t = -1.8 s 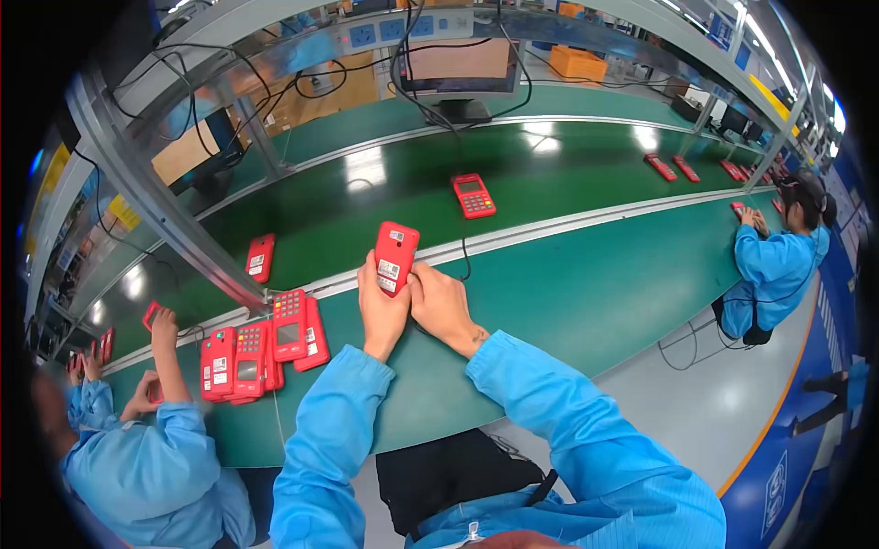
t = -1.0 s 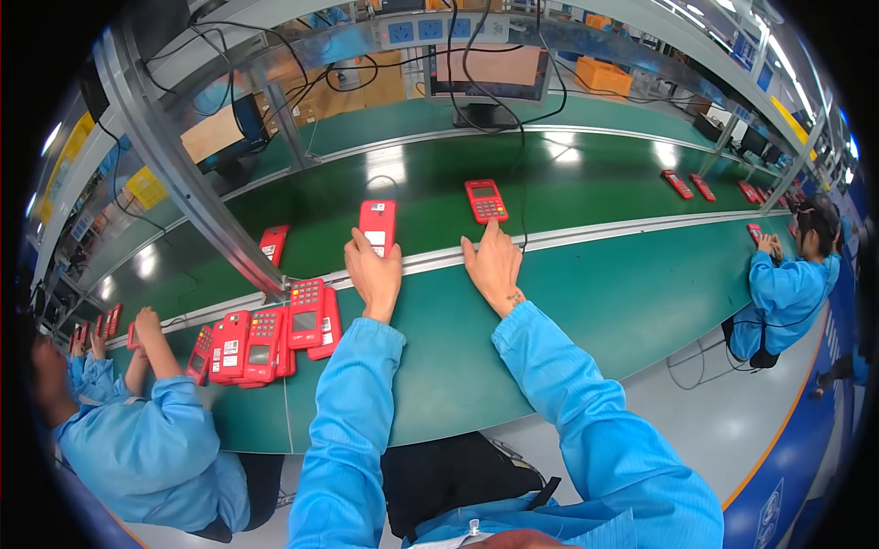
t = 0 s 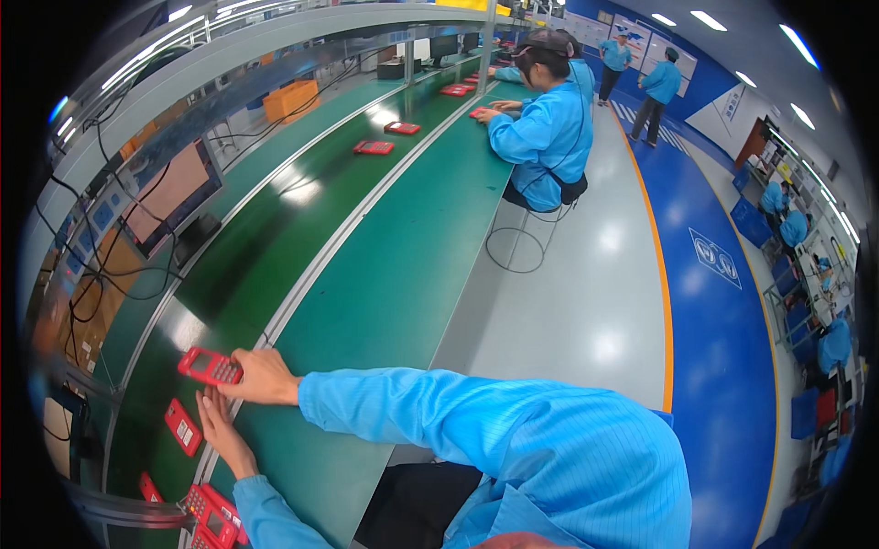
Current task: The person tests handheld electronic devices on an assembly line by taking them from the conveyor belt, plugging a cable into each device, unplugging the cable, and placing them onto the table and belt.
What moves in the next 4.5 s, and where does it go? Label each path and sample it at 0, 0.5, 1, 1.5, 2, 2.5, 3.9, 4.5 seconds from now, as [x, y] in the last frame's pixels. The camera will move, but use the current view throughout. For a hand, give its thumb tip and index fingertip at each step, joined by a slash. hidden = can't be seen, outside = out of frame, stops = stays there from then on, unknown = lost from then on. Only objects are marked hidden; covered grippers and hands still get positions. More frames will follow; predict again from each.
red handheld payment terminal: [210, 366] [191, 417] [196, 410] [204, 412] [209, 411] [209, 408] stops
black cable with plug: hidden hidden [284, 359] [286, 363] [286, 371] [282, 373] [251, 383] [277, 375]
left hand: [201, 402]/[201, 387] [213, 420]/[212, 401] [236, 405]/[210, 399] [239, 416]/[200, 409] [243, 417]/[202, 410] [242, 414]/[197, 408] [230, 420]/[196, 413] [240, 416]/[200, 410]
right hand: [223, 387]/[240, 367] [222, 418]/[215, 399] [234, 403]/[242, 402] [243, 412]/[249, 411] [246, 410]/[253, 410] [243, 413]/[245, 409] [242, 428]/[234, 414] [241, 414]/[246, 413]

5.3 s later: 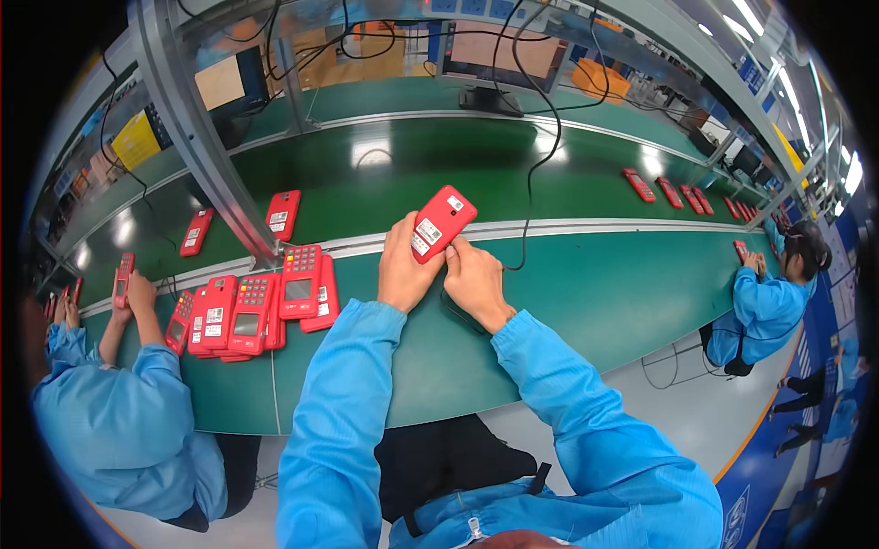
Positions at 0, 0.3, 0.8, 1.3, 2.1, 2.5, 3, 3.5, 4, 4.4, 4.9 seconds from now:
red handheld payment terminal: [441, 224] [444, 227] [448, 211] [455, 195] [366, 190] [372, 202] [327, 202] stops
black cable with plug: [521, 265] [529, 264] [543, 263] [558, 249] [540, 261] [510, 267] [492, 255] [500, 254] [503, 254] [507, 257] [516, 255]
left hand: [440, 251]/[413, 213] [444, 254]/[414, 218] [457, 239]/[423, 201] [481, 220]/[447, 184] [396, 198]/[356, 193] [395, 209]/[360, 196] [415, 221]/[404, 201] [429, 254]/[428, 242] [431, 255]/[434, 244] [434, 248]/[432, 243] [437, 248]/[433, 242]

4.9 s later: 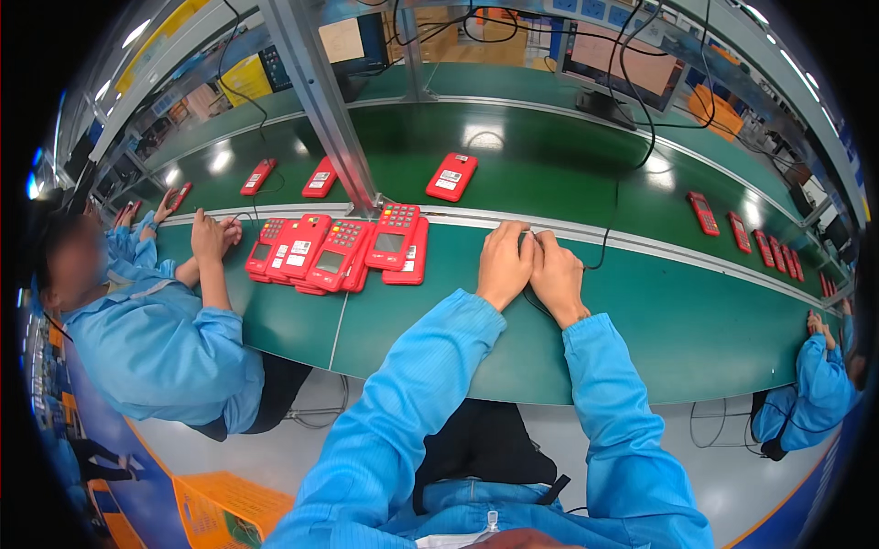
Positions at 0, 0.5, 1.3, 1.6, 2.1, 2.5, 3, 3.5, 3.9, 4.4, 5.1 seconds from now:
black cable with plug: [600, 264] [604, 262] [605, 265] [616, 262] [617, 263] stops

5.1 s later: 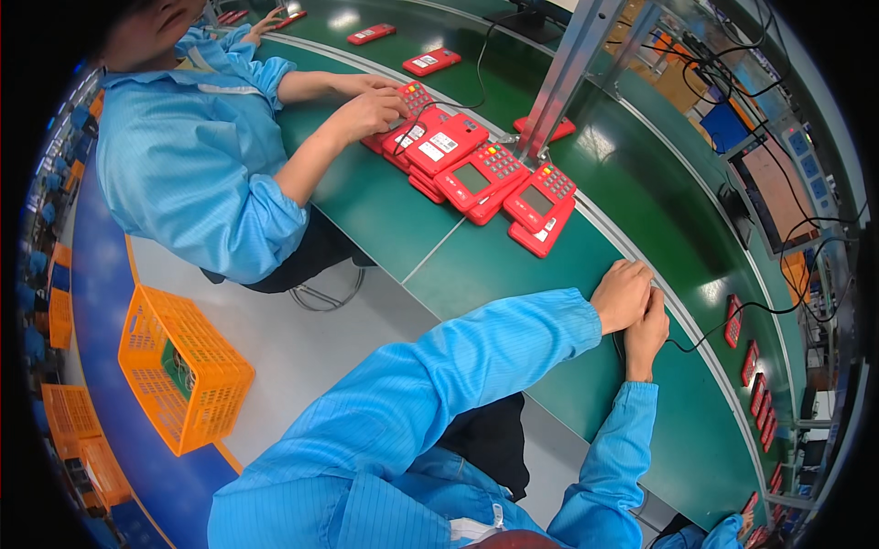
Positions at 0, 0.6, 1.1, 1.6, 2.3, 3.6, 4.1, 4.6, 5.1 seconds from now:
red handheld payment terminal: [732, 321] [732, 321] [732, 321] [732, 321] [732, 321] [676, 249] [678, 256] [682, 267] [681, 269]
black cable with plug: [688, 349] [689, 351] [681, 348] [682, 346] hidden [671, 353] [676, 364] [681, 377] [689, 372]
left hand: [647, 289]/[647, 282] [643, 288]/[650, 277] [637, 292]/[649, 269] [639, 291]/[648, 269] [649, 300]/[651, 280] [663, 267]/[668, 272] [658, 266]/[660, 250] [653, 287]/[658, 243] [647, 290]/[660, 244]
right hand: [637, 293]/[643, 292] [637, 293]/[642, 291] [638, 291]/[640, 291] [635, 291]/[639, 289] [631, 299]/[646, 293] [659, 281]/[652, 277] [669, 288]/[666, 284] [658, 292]/[653, 296] [648, 296]/[646, 303]

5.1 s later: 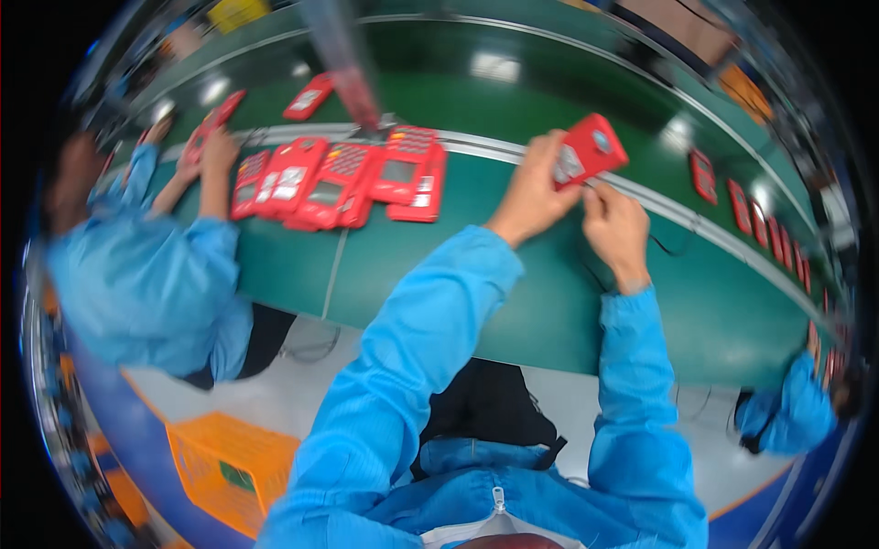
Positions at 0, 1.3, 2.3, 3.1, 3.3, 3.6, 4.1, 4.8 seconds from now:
red handheld payment terminal: [588, 151] [604, 153] [608, 165] [565, 156] [564, 152] [559, 152] [556, 148] [522, 103]
black cable with plug: [674, 251] [647, 236] [640, 222] [652, 219] [655, 217] [657, 216] [668, 212] [668, 195]
left hand: [581, 189]/[568, 135] [571, 182]/[557, 134] [575, 194]/[551, 137] [576, 188]/[551, 135] [578, 186]/[553, 134] [581, 184]/[554, 133] [586, 187]/[560, 132] [524, 136]/[483, 102]
right hand: [586, 195]/[590, 201] [579, 185]/[586, 180] [587, 186]/[585, 183] [588, 185]/[584, 183] [589, 183]/[585, 182] [591, 181]/[590, 181] [599, 182]/[595, 181] [599, 161]/[631, 153]

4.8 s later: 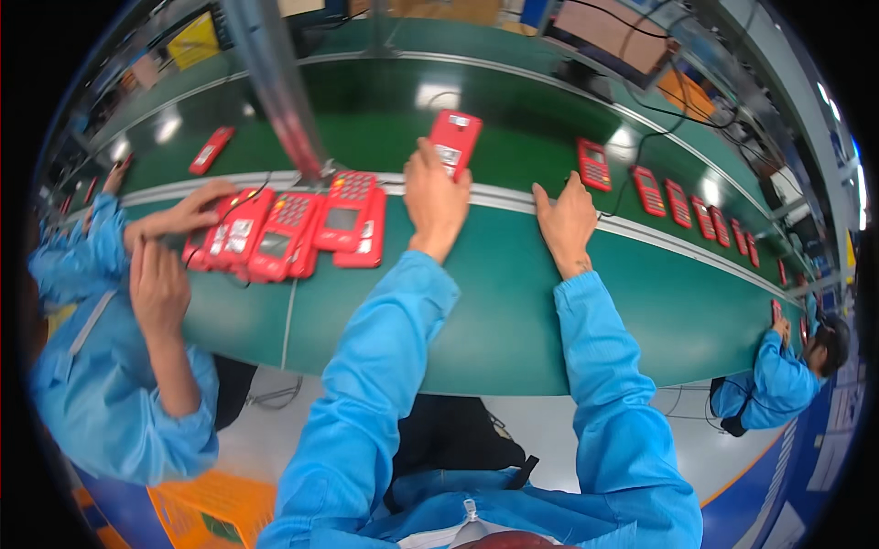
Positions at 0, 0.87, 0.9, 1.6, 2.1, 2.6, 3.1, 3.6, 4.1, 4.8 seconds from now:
red handheld payment terminal: [452, 145] [377, 122] stops
red handheld payment terminal: [593, 165] [534, 163] [527, 163] [470, 157] [497, 171] [511, 180] [528, 189] [538, 189] [520, 184] [507, 181]
black cable with plug: [611, 213] [601, 238] [598, 239] [602, 264] [605, 271] [608, 270] [626, 269] [640, 277] [610, 264] [581, 255]
left hand: [463, 172]/[421, 141] [512, 166]/[523, 166] [509, 171]/[529, 175] [478, 167]/[494, 170] [511, 209]/[491, 168] [515, 220]/[489, 168] [525, 228]/[498, 174] [543, 231]/[509, 175] [526, 221]/[487, 167] [507, 215]/[483, 167]
right hand: [540, 188]/[571, 176] [532, 189]/[541, 191] [528, 194]/[534, 195] [533, 210]/[526, 204] [523, 215]/[522, 218] [521, 221]/[522, 229] [537, 220]/[540, 230] [552, 220]/[554, 232] [535, 223]/[541, 205] [518, 221]/[519, 206]

